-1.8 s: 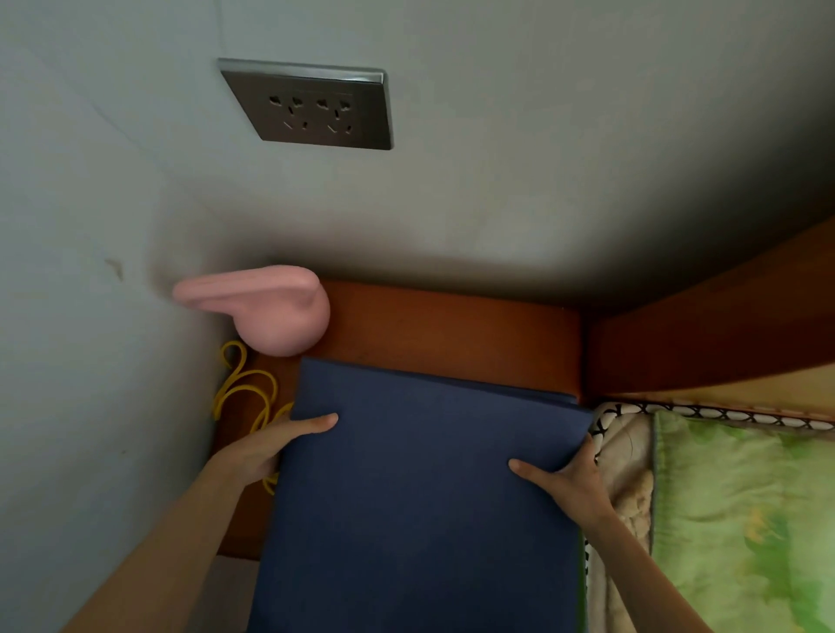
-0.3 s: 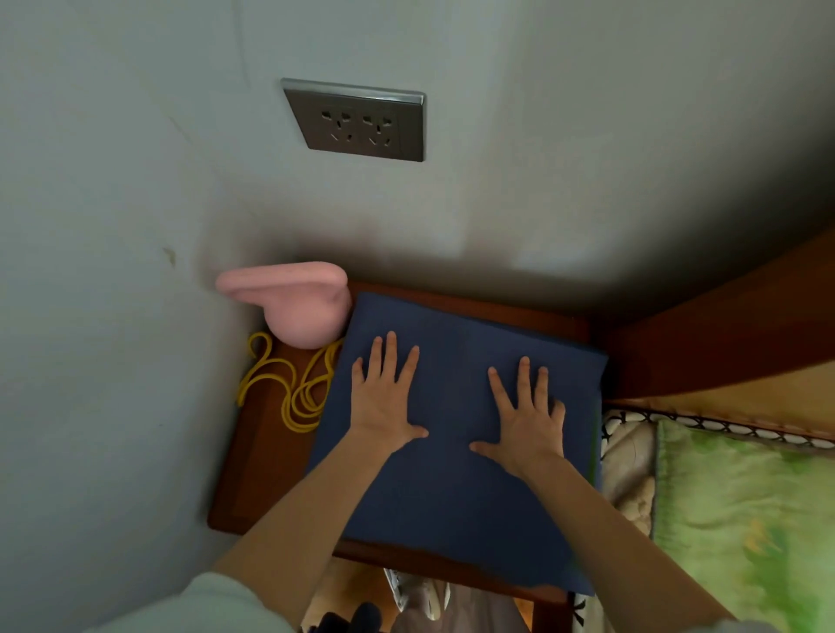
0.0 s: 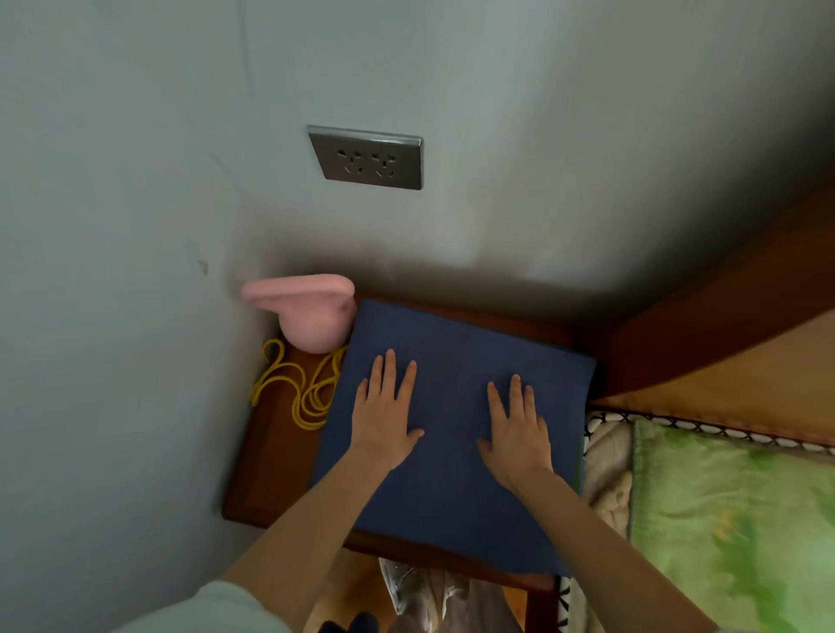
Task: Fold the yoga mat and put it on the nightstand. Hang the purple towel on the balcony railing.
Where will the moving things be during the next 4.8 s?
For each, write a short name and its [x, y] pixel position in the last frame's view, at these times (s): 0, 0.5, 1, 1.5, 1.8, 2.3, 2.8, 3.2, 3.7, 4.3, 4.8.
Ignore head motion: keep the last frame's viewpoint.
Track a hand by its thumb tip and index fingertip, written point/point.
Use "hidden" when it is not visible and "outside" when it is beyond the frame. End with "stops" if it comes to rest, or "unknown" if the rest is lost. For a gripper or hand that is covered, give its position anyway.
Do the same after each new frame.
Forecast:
left hand: [424, 421]/[409, 354] [426, 418]/[451, 405] [745, 374]/outside unknown
right hand: [478, 429]/[494, 374] [663, 408]/[654, 377] unknown

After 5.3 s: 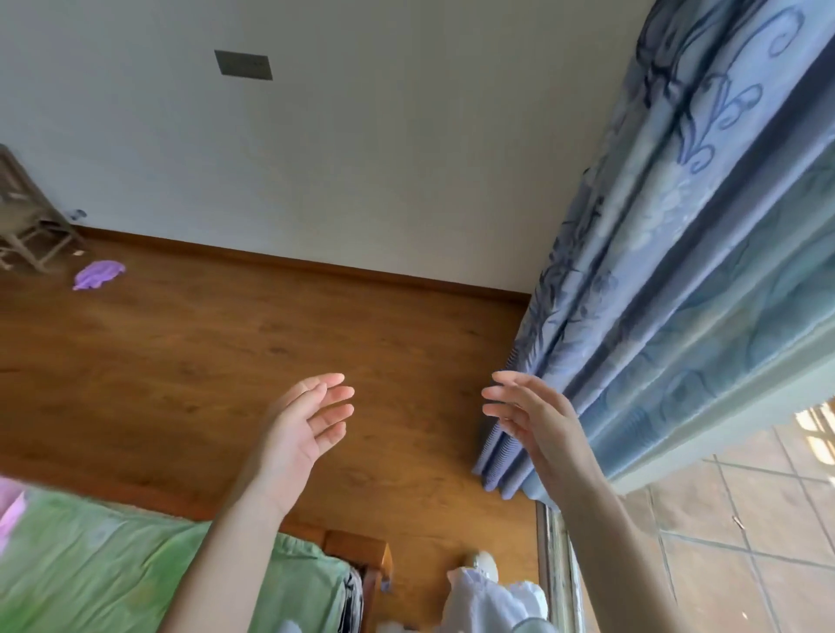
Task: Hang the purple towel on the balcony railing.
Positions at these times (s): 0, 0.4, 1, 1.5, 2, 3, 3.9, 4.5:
left hand: [325, 385]/[344, 375] [332, 280]/[345, 272] [294, 230]/[302, 224] [204, 188]/[212, 183] [140, 147]/[149, 142] [43, 83]/[54, 81] outside outside
right hand: [501, 385]/[490, 376] [456, 256]/[443, 255] [388, 200]/[379, 201] [293, 163]/[286, 165] [232, 127]/[224, 129] [122, 69]/[115, 71] [16, 64]/[10, 67] outside

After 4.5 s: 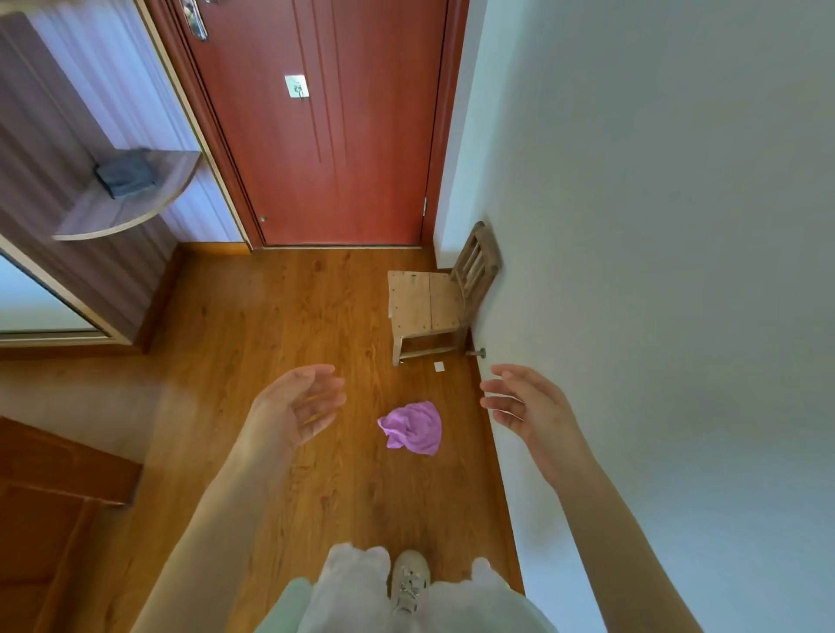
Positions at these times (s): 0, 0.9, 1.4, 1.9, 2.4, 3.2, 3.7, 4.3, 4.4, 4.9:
purple towel: [412, 427] [412, 427] [412, 427] [412, 427] [412, 427] [415, 422] [405, 403] [367, 332] [356, 314] [297, 245]
left hand: [311, 371]/[335, 368] [348, 249]/[361, 251] [372, 291]/[381, 290] [373, 366]/[380, 361] [380, 420]/[387, 416] [385, 420]/[385, 425] [391, 392]/[390, 397] [353, 318]/[353, 323] [342, 298]/[342, 307] [252, 206]/[239, 215]
right hand: [502, 371]/[489, 369] [463, 256]/[454, 253] [459, 276]/[451, 275] [427, 360]/[425, 360] [416, 412]/[417, 411] [403, 426]/[402, 428] [412, 398]/[412, 400] [383, 311]/[385, 316] [376, 295]/[380, 302] [311, 193]/[333, 202]

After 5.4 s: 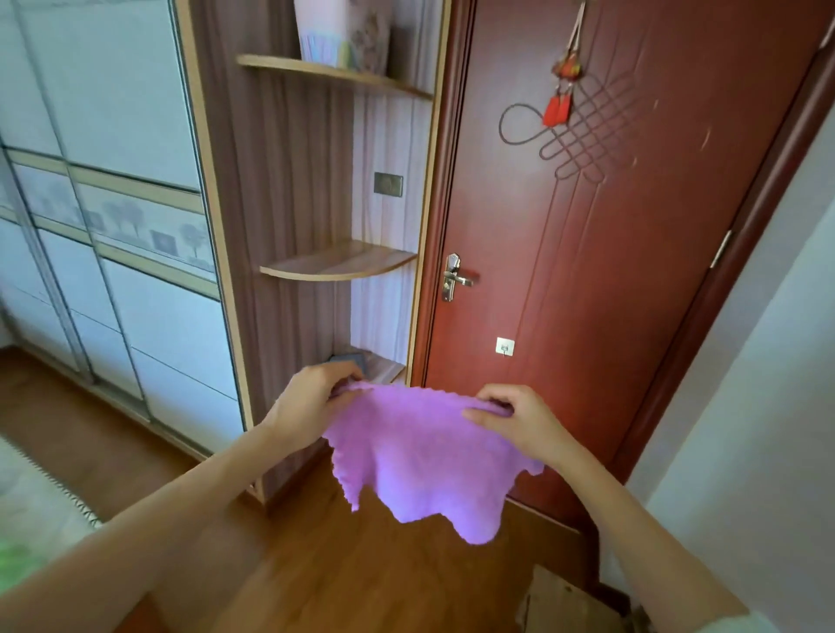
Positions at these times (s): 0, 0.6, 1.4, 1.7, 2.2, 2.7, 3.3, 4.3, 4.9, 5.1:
purple towel: [424, 454] [306, 452] hidden hidden hidden hidden hidden hidden hidden hidden
left hand: [360, 387]/[361, 392] [189, 375]/[181, 384] unknown
right hand: [464, 414]/[479, 420] [345, 349]/[357, 351] unknown

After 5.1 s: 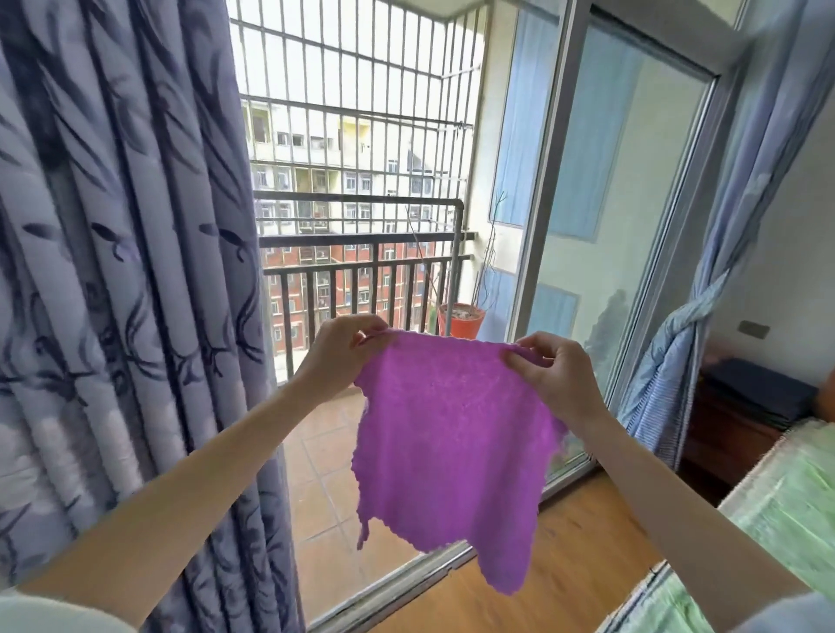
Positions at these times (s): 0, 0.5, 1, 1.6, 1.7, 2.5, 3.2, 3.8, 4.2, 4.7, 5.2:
purple towel: [457, 444] [424, 342] [397, 327] [390, 267] [391, 264] [395, 218] [414, 206] [405, 187] [397, 206] [396, 223] [402, 216]
left hand: [390, 332]/[398, 338] [381, 282]/[384, 286] [360, 274]/[361, 276] [354, 235]/[354, 236] [354, 231]/[355, 232] [365, 190]/[366, 192] [377, 169]/[373, 173] [374, 146]/[367, 150] [364, 165]/[357, 169] [370, 197]/[367, 200] [384, 188]/[381, 190]
right hand: [497, 351]/[504, 354] [459, 292]/[463, 293] [424, 280]/[426, 281] [405, 240]/[427, 236] [404, 235]/[425, 235] [412, 191]/[426, 199] [423, 174]/[436, 179] [414, 153]/[427, 157] [402, 169]/[415, 171] [401, 198]/[401, 199] [409, 193]/[407, 193]

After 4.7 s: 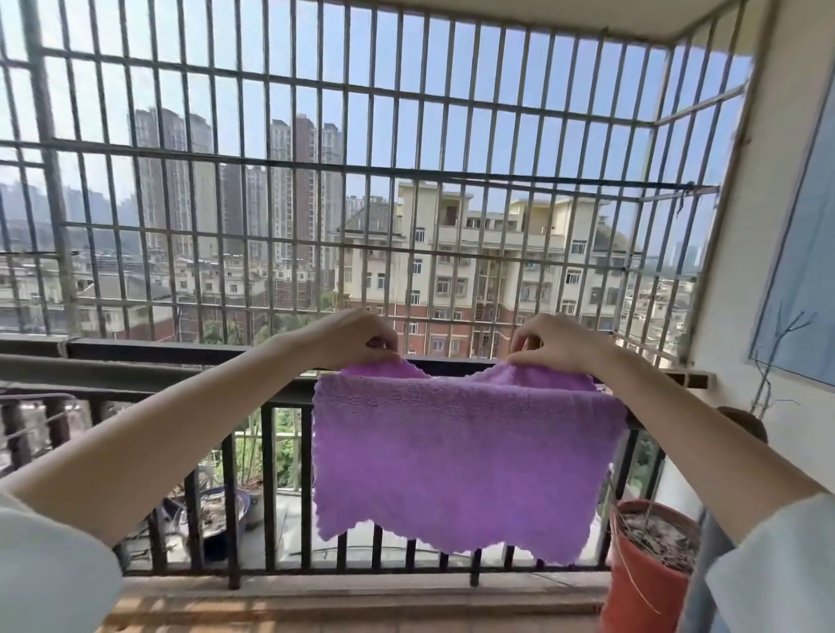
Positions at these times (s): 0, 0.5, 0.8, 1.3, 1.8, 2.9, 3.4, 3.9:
purple towel: [463, 450] [463, 468] [463, 468] [459, 462] [453, 457] [452, 496] [454, 475] [454, 465]
left hand: [397, 354]/[390, 360] [408, 350]/[406, 353] [365, 379]/[375, 375] [345, 383]/[357, 383] [325, 362]/[336, 348] [328, 368]/[336, 359] [353, 361]/[352, 371] [349, 410]/[361, 391]
right hand: [505, 359]/[509, 357] [521, 359]/[513, 357] [569, 379]/[558, 378] [580, 402]/[565, 401] [598, 391]/[590, 363] [589, 394]/[583, 385] [562, 374]/[559, 374] [551, 426]/[532, 384]

